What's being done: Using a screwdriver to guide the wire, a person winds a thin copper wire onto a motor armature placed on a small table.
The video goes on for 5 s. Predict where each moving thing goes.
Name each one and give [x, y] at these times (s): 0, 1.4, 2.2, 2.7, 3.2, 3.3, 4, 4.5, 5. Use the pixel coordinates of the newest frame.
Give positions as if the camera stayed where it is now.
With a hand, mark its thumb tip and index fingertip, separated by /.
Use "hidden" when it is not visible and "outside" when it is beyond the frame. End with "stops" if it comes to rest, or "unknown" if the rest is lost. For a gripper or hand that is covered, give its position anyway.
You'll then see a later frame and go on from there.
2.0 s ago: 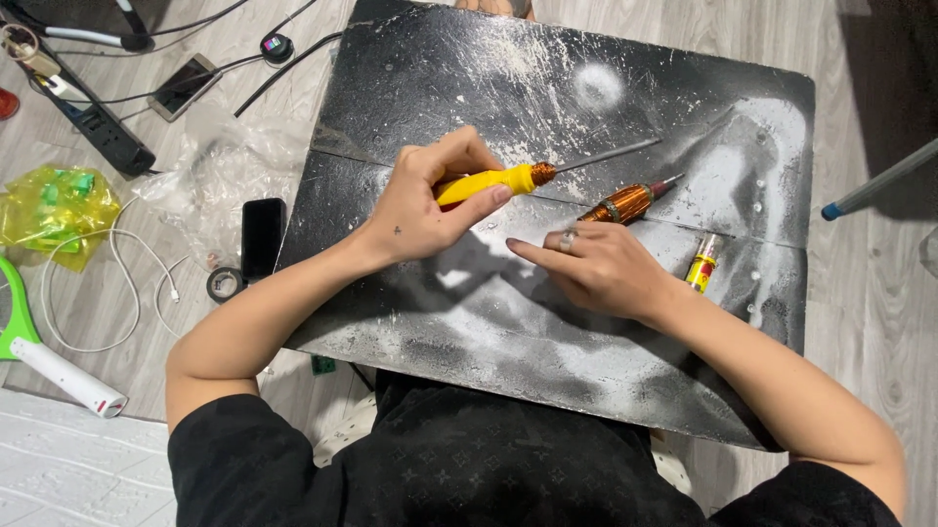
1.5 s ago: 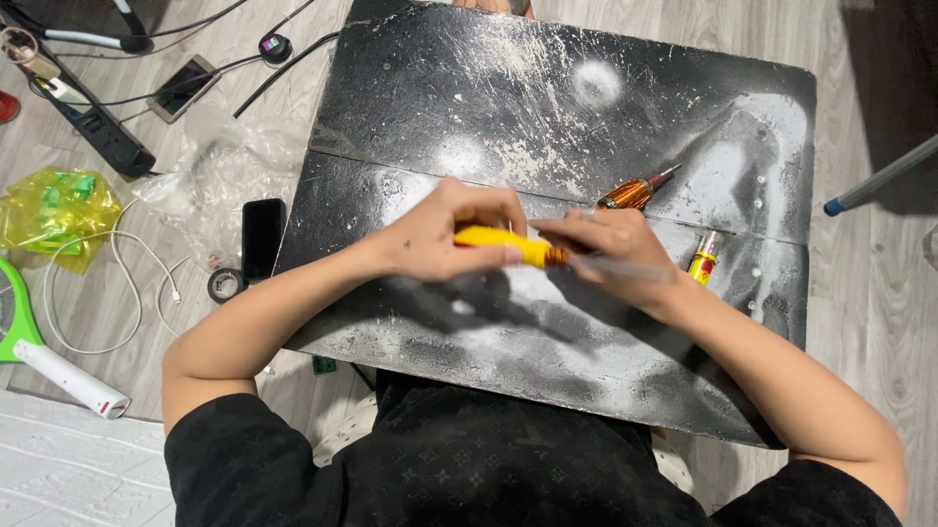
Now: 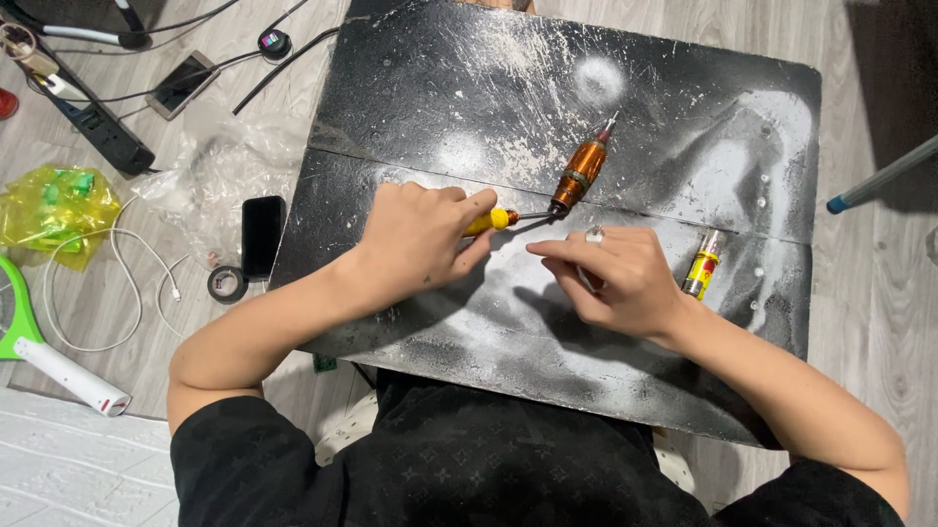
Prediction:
yellow-handled screwdriver: [500, 218] [530, 207] [530, 290] [520, 208] [509, 207] [510, 198] [537, 229] [529, 277] [522, 249]
copper-wound motor armature: [583, 170] [583, 170] [583, 171] [562, 177] [531, 185] stops
left hand: [482, 238]/[479, 217] [517, 213]/[521, 200] [517, 296]/[517, 277] [508, 224]/[507, 204] [485, 223]/[501, 196] [488, 212]/[501, 191] [522, 236]/[528, 215] [509, 288]/[526, 241] [503, 261]/[511, 241]
right hand: [550, 257]/[535, 255] [536, 269]/[515, 263] [549, 242]/[576, 250] [553, 263]/[543, 266] [578, 250]/[552, 239] [565, 266]/[528, 241] [563, 257]/[531, 254] [567, 225]/[576, 221] [575, 227]/[613, 245]

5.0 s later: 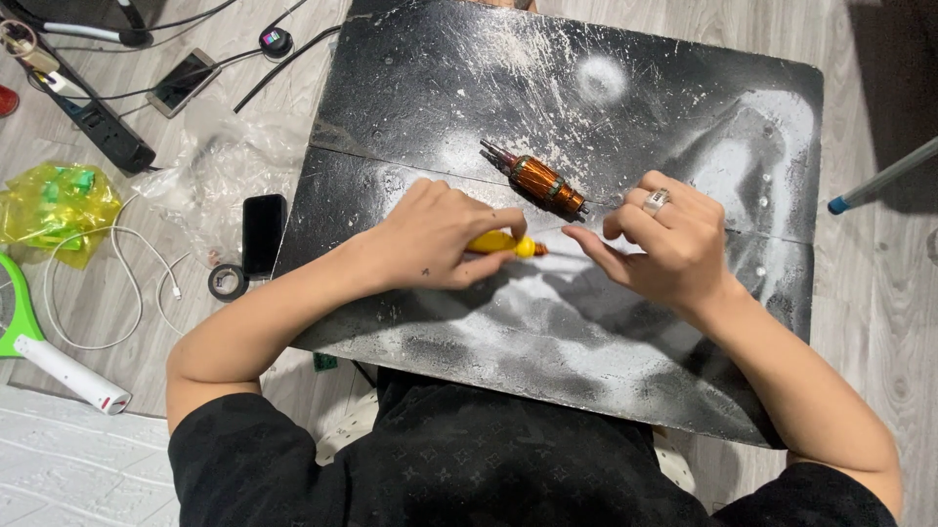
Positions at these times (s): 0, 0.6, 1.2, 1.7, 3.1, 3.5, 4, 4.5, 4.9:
yellow-handled screwdriver: [525, 247] [505, 205] [512, 176] [543, 256] [518, 181] [528, 191] [525, 301] [520, 213] [531, 189]
copper-wound motor armature: [536, 181] [532, 202] [530, 228] stops
left hand: [506, 259]/[514, 239] [481, 216]/[489, 197] [497, 195]/[501, 174] [528, 255]/[536, 240] [506, 199]/[499, 186] [515, 208]/[514, 183] [511, 303]/[538, 245] [506, 231]/[512, 210] [515, 206]/[517, 183]
right hand: [578, 225]/[616, 243] [600, 245]/[600, 251] [567, 266]/[543, 268] [549, 272]/[544, 283] [574, 255]/[536, 238] [571, 260]/[528, 250] [559, 248]/[579, 248] [574, 247]/[601, 256] [570, 250]/[546, 247]

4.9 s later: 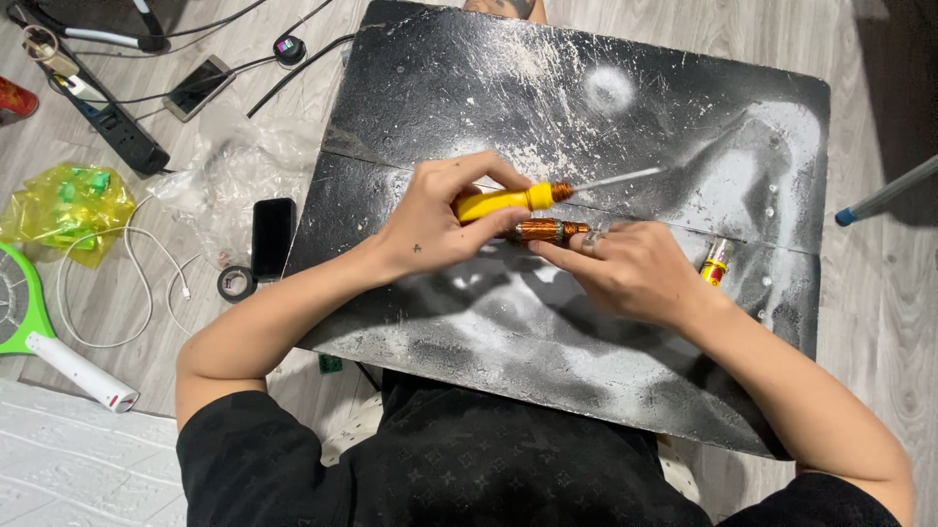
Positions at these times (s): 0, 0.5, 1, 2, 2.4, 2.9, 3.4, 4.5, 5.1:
yellow-handled screwdriver: [539, 196] [549, 312] [550, 268] [524, 182] [527, 176] [545, 297] [539, 234] [544, 258] [525, 195]
left hand: [524, 213]/[526, 190] [536, 321]/[554, 252] [534, 278]/[540, 257] [512, 196]/[513, 188] [514, 190]/[513, 170] [529, 302]/[551, 230] [525, 247]/[522, 238] [531, 269]/[536, 251] [509, 208]/[517, 202]
right hand: [577, 256]/[553, 253] [576, 233]/[583, 237] [582, 235]/[600, 241] [614, 191]/[619, 201] [578, 266]/[544, 261] [577, 222]/[575, 225] [586, 226]/[597, 239] [597, 229]/[607, 235] [625, 220]/[624, 226]

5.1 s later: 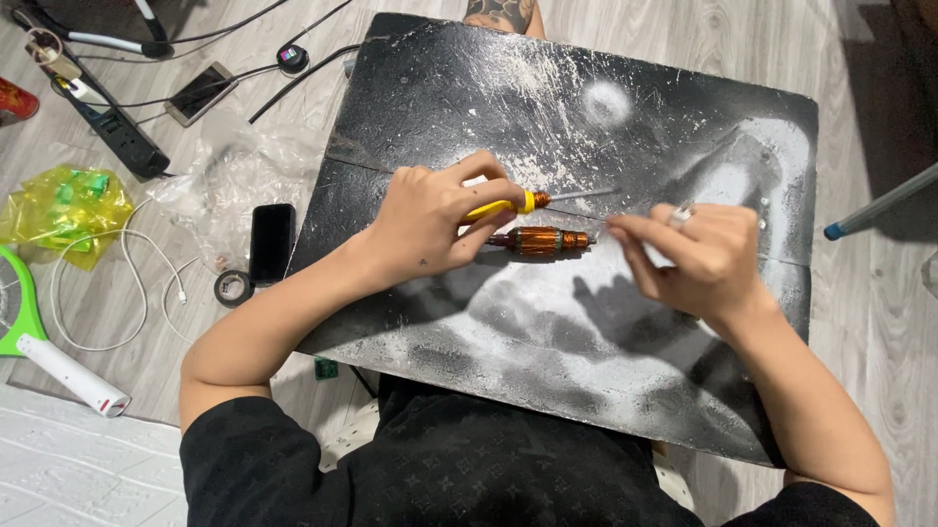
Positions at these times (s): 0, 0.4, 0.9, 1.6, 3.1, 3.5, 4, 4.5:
yellow-handled screwdriver: [526, 202] [542, 208] [548, 318] [528, 192] [525, 186] [551, 266] [544, 269] [550, 217]
left hand: [510, 214]/[518, 209] [521, 213]/[528, 185] [534, 320]/[558, 246] [515, 201]/[521, 195] [512, 200]/[512, 190] [538, 271]/[552, 236] [531, 276]/[533, 264] [535, 229]/[543, 215]
right hand: [622, 227]/[621, 233] [567, 265]/[562, 267] [563, 251]/[586, 254] [617, 215]/[619, 226] [600, 234]/[604, 242] [568, 243]/[560, 244] [581, 248]/[584, 250] [575, 254]/[556, 254]

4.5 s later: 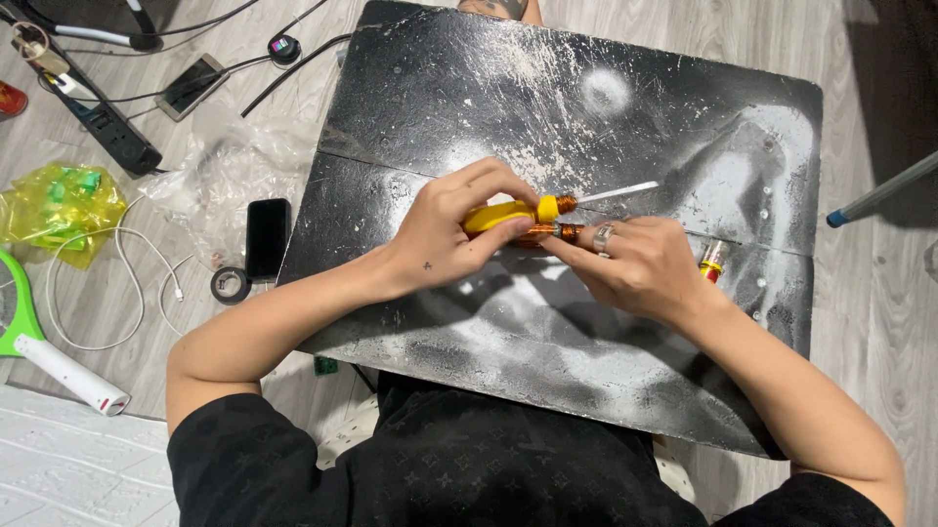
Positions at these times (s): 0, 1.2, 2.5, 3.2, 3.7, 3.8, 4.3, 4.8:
yellow-handled screwdriver: [547, 208] [539, 194] [542, 203] [541, 203] [556, 266] [554, 286] [542, 277] [542, 279]
left hand: [531, 220]/[540, 205] [521, 207]/[532, 191] [523, 216]/[532, 200] [524, 215]/[533, 200] [542, 267]/[555, 253] [540, 287]/[557, 256] [531, 281]/[540, 260] [531, 284]/[539, 266]
right hand: [573, 246]/[553, 245] [577, 244]/[554, 246] [580, 250]/[551, 255] [576, 252]/[545, 254] [581, 235]/[556, 235] [575, 231]/[562, 233] [559, 250]/[569, 251] [563, 248]/[574, 255]

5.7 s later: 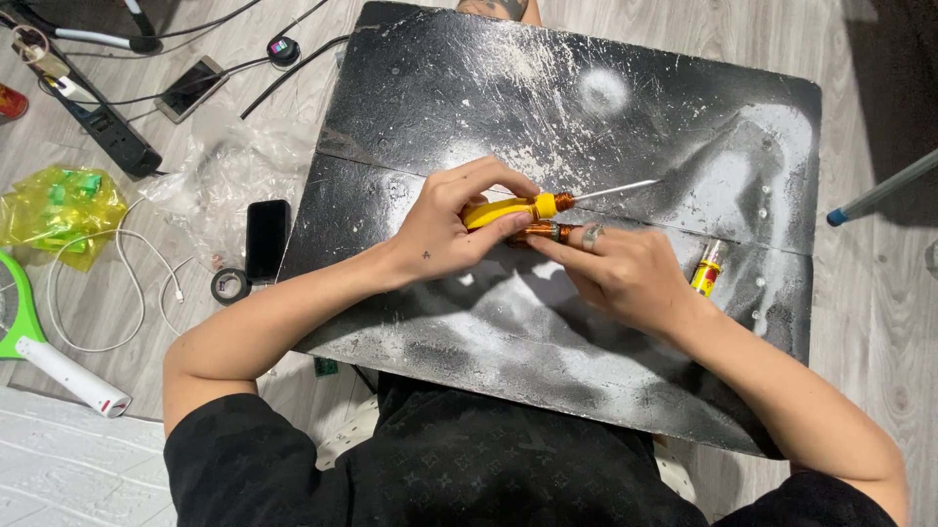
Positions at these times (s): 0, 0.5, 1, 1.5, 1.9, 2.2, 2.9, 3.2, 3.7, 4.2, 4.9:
yellow-handled screwdriver: [544, 205] [524, 184] [520, 188] [527, 191] [542, 212] [544, 230] [497, 130] [537, 235] [546, 320] [525, 175] [538, 303]
left hand: [530, 216]/[538, 195] [509, 198]/[522, 194] [510, 202]/[524, 193] [517, 200]/[533, 184] [518, 223]/[534, 218] [526, 241]/[539, 231] [467, 144]/[486, 116] [512, 228]/[532, 213] [536, 318]/[556, 292] [508, 185]/[510, 179] [528, 296]/[550, 265]
right hand: [572, 244]/[540, 245] [592, 232]/[562, 228] [645, 180]/[620, 179] [626, 209]/[601, 206] [647, 160]/[638, 149] [585, 200]/[579, 194] [579, 236]/[565, 244] [579, 226]/[565, 218] [581, 212]/[572, 208] [593, 245]/[580, 250] [574, 235]/[568, 244]

